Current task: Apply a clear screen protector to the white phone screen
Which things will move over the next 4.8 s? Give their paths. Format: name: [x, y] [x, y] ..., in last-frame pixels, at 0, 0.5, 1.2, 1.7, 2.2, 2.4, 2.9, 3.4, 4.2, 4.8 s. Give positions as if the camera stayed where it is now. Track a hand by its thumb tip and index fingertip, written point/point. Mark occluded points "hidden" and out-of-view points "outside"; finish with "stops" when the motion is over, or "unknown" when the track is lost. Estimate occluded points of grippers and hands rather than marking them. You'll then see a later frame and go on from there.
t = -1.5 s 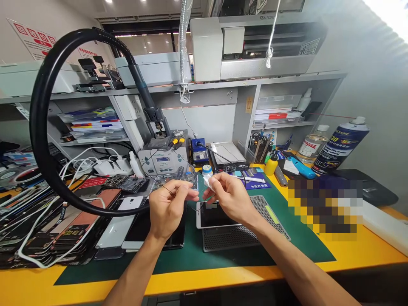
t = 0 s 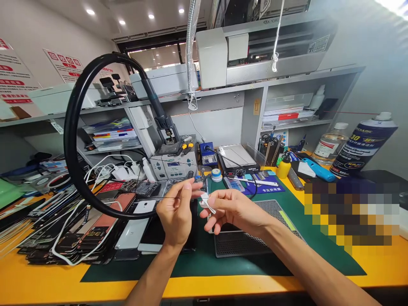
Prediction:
clear screen protector: [177, 185] [175, 191] [170, 191] [168, 193] [172, 192] [172, 192] [168, 194] [172, 193] [173, 190] [178, 189]
small white cleaning wipe: [206, 201] [208, 198] [212, 199] [211, 200] [214, 201] [213, 199] [208, 197] [210, 197] [213, 192] [218, 186]
left hand: [189, 184]/[194, 181] [197, 191]/[202, 189] [193, 190]/[199, 189] [190, 188]/[196, 189] [186, 187]/[193, 187] [186, 187]/[193, 187] [189, 190]/[194, 186] [195, 192]/[201, 188] [194, 187]/[200, 187] [191, 187]/[198, 188]
right hand: [209, 199]/[208, 208] [210, 194]/[207, 203] [211, 199]/[213, 207] [213, 194]/[210, 209] [213, 194]/[213, 205] [212, 193]/[211, 205] [207, 197]/[205, 196] [209, 192]/[205, 201] [212, 187]/[212, 195] [218, 182]/[218, 185]

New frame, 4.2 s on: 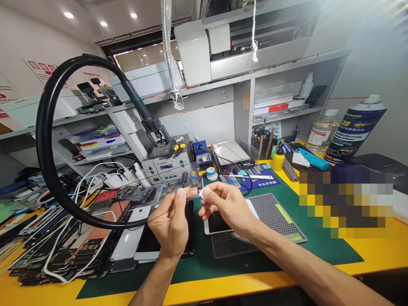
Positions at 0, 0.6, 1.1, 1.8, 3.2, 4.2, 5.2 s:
clear screen protector: [161, 196] [166, 194] [167, 195] [177, 197] [120, 278] [212, 202] [187, 197]
small white cleaning wipe: [203, 194] [210, 187] [213, 195] [217, 188] [250, 189] hidden [275, 194]
left hand: [183, 190]/[190, 190] [180, 191]/[188, 190] [185, 194]/[196, 194] [194, 204]/[193, 183] [129, 290]/[131, 264] [215, 204]/[217, 198] [177, 198]/[183, 191]
right hand: [201, 189]/[204, 197] [208, 183]/[209, 185] [205, 186]/[202, 191] [213, 183]/[210, 186] [251, 195]/[245, 193] [225, 201]/[202, 188] [235, 197]/[216, 188]

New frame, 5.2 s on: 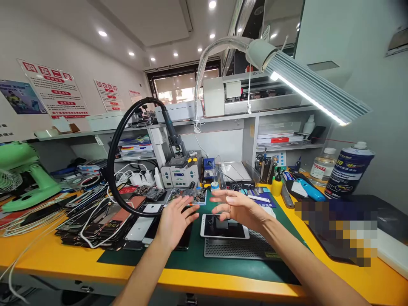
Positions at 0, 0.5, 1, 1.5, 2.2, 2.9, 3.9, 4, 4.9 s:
clear screen protector: [191, 199] [204, 200] [199, 183] [192, 196] [186, 185] [188, 186] stops
left hand: [184, 197]/[189, 194] [185, 202]/[188, 202] [194, 180]/[195, 170] [179, 174]/[187, 171] [170, 175]/[187, 169] [172, 175]/[189, 170] [171, 176]/[189, 170] [172, 176]/[189, 170] [180, 175]/[192, 170]
right hand: [225, 200]/[214, 193] [226, 199]/[212, 198] [221, 205]/[210, 201] [212, 208]/[210, 197] [193, 211]/[199, 192] stops

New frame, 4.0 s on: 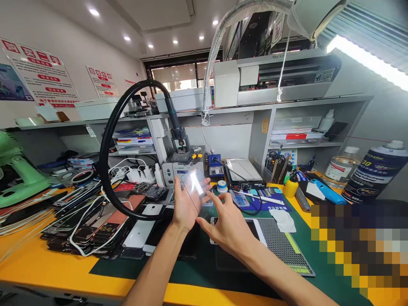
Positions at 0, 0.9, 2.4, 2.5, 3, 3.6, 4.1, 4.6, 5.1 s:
clear screen protector: [196, 188] [198, 187] [210, 200] [210, 200] [212, 179] [230, 217] [232, 229] [231, 231] [225, 220]
left hand: [178, 176]/[197, 169] [188, 175]/[200, 169] [213, 191]/[215, 192] [213, 191]/[215, 192] [201, 185]/[204, 182] [231, 212]/[232, 218] [224, 202]/[223, 209] [219, 196]/[224, 206] [207, 187]/[212, 196]
right hand: [202, 220]/[206, 194] [201, 220]/[207, 193] [217, 199]/[213, 202] [218, 197]/[214, 201] [236, 178]/[235, 184] [239, 191]/[238, 194] [229, 199]/[227, 206] [224, 192]/[228, 208] [218, 211]/[223, 218]

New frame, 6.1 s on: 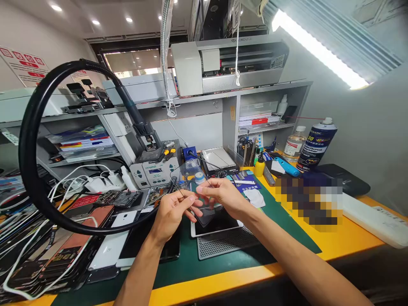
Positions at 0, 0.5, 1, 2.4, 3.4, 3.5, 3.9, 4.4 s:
clear screen protector: [201, 195] [197, 191] [198, 193] [207, 205] [194, 189] [194, 189] [201, 204] [202, 206]
left hand: [198, 196]/[199, 199] [194, 193]/[196, 195] [195, 195]/[198, 198] [203, 205]/[206, 211] [191, 185]/[194, 196] [188, 185]/[194, 196] [190, 186]/[198, 199] [193, 190]/[189, 198]
right hand: [198, 190]/[201, 195] [204, 180]/[196, 185] [203, 181]/[197, 190] [215, 167]/[205, 177] [203, 182]/[200, 183] [202, 186]/[199, 183] [195, 192]/[196, 195] [197, 187]/[195, 195]

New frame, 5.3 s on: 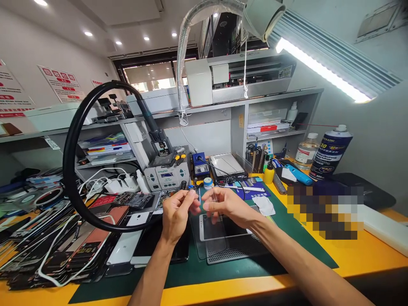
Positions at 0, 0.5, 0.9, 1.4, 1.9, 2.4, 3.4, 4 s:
clear screen protector: [209, 226] [220, 223] [218, 219] [191, 198] [188, 187] [191, 191] [187, 188] [187, 187]
left hand: [195, 192]/[199, 199] [202, 195]/[207, 204] [195, 191]/[200, 197] [166, 182]/[170, 184] [196, 190]/[197, 193] [198, 191]/[198, 195] [192, 189]/[193, 193] [191, 188]/[192, 191]
right hand: [204, 207]/[204, 203] [208, 193]/[210, 201] [216, 178]/[205, 196] [205, 199]/[201, 189] [209, 188]/[204, 193] [206, 193]/[206, 196] [200, 205]/[201, 210] [200, 200]/[199, 212]

